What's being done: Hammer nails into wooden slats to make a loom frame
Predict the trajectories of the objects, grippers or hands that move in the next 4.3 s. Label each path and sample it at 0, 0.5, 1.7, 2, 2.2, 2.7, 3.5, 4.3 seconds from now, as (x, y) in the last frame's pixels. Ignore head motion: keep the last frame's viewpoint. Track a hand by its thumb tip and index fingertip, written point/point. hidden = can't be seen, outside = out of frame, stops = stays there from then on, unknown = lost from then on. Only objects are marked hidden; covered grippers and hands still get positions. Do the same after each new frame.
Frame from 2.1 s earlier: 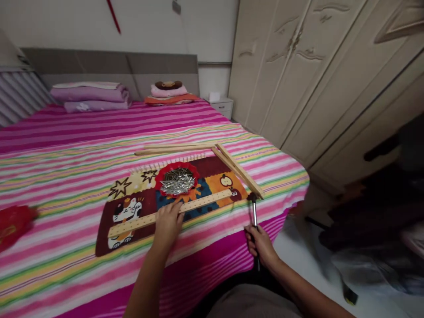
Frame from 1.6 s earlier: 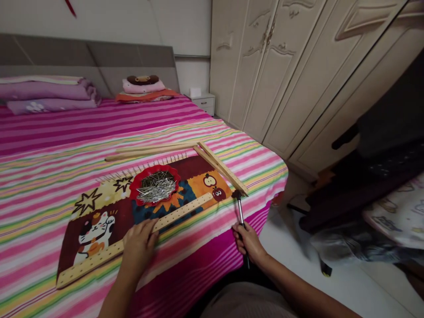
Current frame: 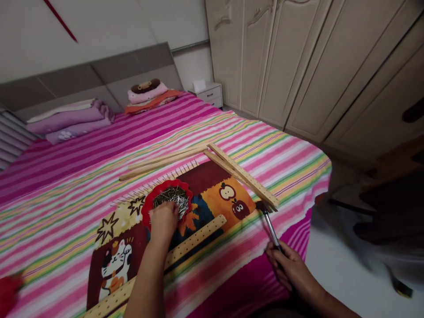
claw hammer: (277, 245) (276, 244) (277, 245) (277, 245) (278, 247) (252, 235) (276, 251) (275, 257)
steel nail: hidden (168, 214) (216, 213) (218, 213) (220, 214) (220, 214) hidden hidden
left hand: (175, 207)/(176, 210) (173, 212)/(169, 209) (218, 211)/(215, 208) (219, 213)/(218, 210) (220, 214)/(220, 212) (220, 214)/(220, 215) (178, 207)/(180, 207) (189, 209)/(184, 208)
right hand: (267, 248)/(268, 248) (266, 249)/(268, 250) (269, 250)/(270, 250) (269, 251)/(270, 252) (271, 255)/(270, 255) (254, 244)/(238, 220) (278, 259)/(265, 233) (275, 263)/(262, 239)

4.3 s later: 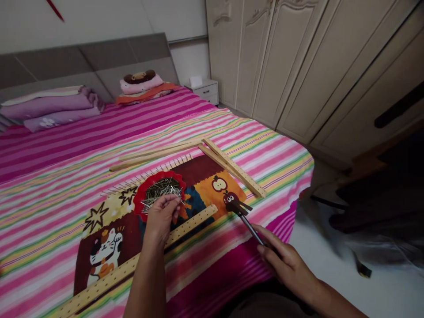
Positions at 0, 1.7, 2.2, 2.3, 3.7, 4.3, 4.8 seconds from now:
claw hammer: (259, 239) hidden (232, 233) (231, 233) (253, 252) stops
steel nail: (180, 201) (204, 210) (205, 212) (205, 213) hidden hidden hidden
steel nail: hidden hidden hidden hidden (160, 202) (160, 226) (169, 233)
left hand: (182, 197)/(176, 197) (204, 209)/(204, 208) (204, 211)/(206, 213) (204, 211)/(205, 212) (162, 199)/(160, 201) (159, 223)/(156, 225) (169, 239)/(167, 239)

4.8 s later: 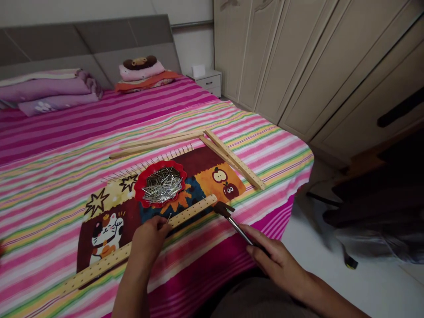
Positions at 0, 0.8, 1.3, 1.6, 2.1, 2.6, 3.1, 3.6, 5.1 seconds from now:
claw hammer: (249, 241) (250, 239) (248, 240) (232, 226) (238, 236) (249, 247) (248, 247) (247, 247) (221, 225)
steel nail: (169, 219) (197, 202) (198, 203) (199, 204) (198, 204) hidden hidden hidden hidden
steel nail: hidden hidden hidden hidden hidden hidden (166, 188) (177, 206) (193, 206)
left hand: (169, 225)/(167, 225) (197, 201)/(197, 201) (198, 202)/(199, 203) (198, 203)/(200, 204) (196, 204)/(199, 203) (170, 189)/(174, 192) (169, 188)/(167, 188) (176, 209)/(176, 201) (193, 207)/(193, 207)
right hand: (248, 245)/(235, 224) (249, 242)/(236, 222) (247, 243)/(235, 221) (234, 232)/(221, 209) (241, 243)/(226, 221) (249, 253)/(234, 232) (248, 253)/(234, 230) (247, 253)/(234, 231) (222, 229)/(208, 210)

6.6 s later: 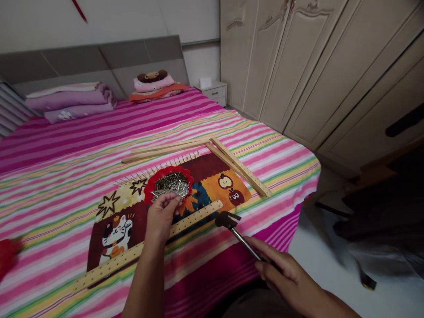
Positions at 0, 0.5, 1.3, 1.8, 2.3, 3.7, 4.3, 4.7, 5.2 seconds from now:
claw hammer: (255, 254) (258, 256) (227, 234) (230, 238) (253, 249) (252, 252) stops
steel nail: (180, 200) (192, 213) (193, 214) (192, 215) hidden hidden hidden hidden hidden
left hand: (182, 197)/(178, 197) (193, 211)/(190, 212) (194, 214)/(194, 213) (194, 216)/(194, 214) (171, 199)/(177, 197) (159, 234)/(161, 238) (177, 223)/(177, 226) (177, 222)/(177, 224) (187, 217)/(186, 217)
right hand: (255, 261)/(241, 236) (255, 261)/(242, 235) (226, 238)/(214, 218) (232, 244)/(217, 223) (252, 254)/(240, 231) (250, 256)/(239, 235) stops

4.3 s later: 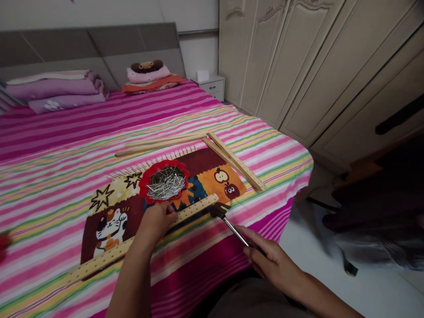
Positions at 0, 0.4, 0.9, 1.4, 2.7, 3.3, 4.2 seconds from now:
claw hammer: (245, 243) (245, 243) (244, 243) hidden (243, 230) (241, 235) hidden
steel nail: hidden hidden hidden hidden hidden (165, 188) (147, 185)
left hand: (172, 216)/(172, 218) (172, 214)/(172, 217) (182, 210)/(181, 210) (183, 211)/(183, 212) (162, 190)/(164, 192) (165, 187)/(165, 188) (149, 182)/(145, 185)

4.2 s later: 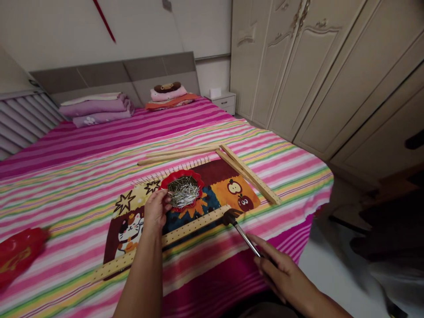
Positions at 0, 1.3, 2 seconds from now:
claw hammer: hidden (257, 254) (246, 250)
steel nail: (167, 192) (191, 219) (193, 221)
left hand: (169, 189)/(165, 192) (193, 217)/(189, 216) (194, 221)/(193, 224)

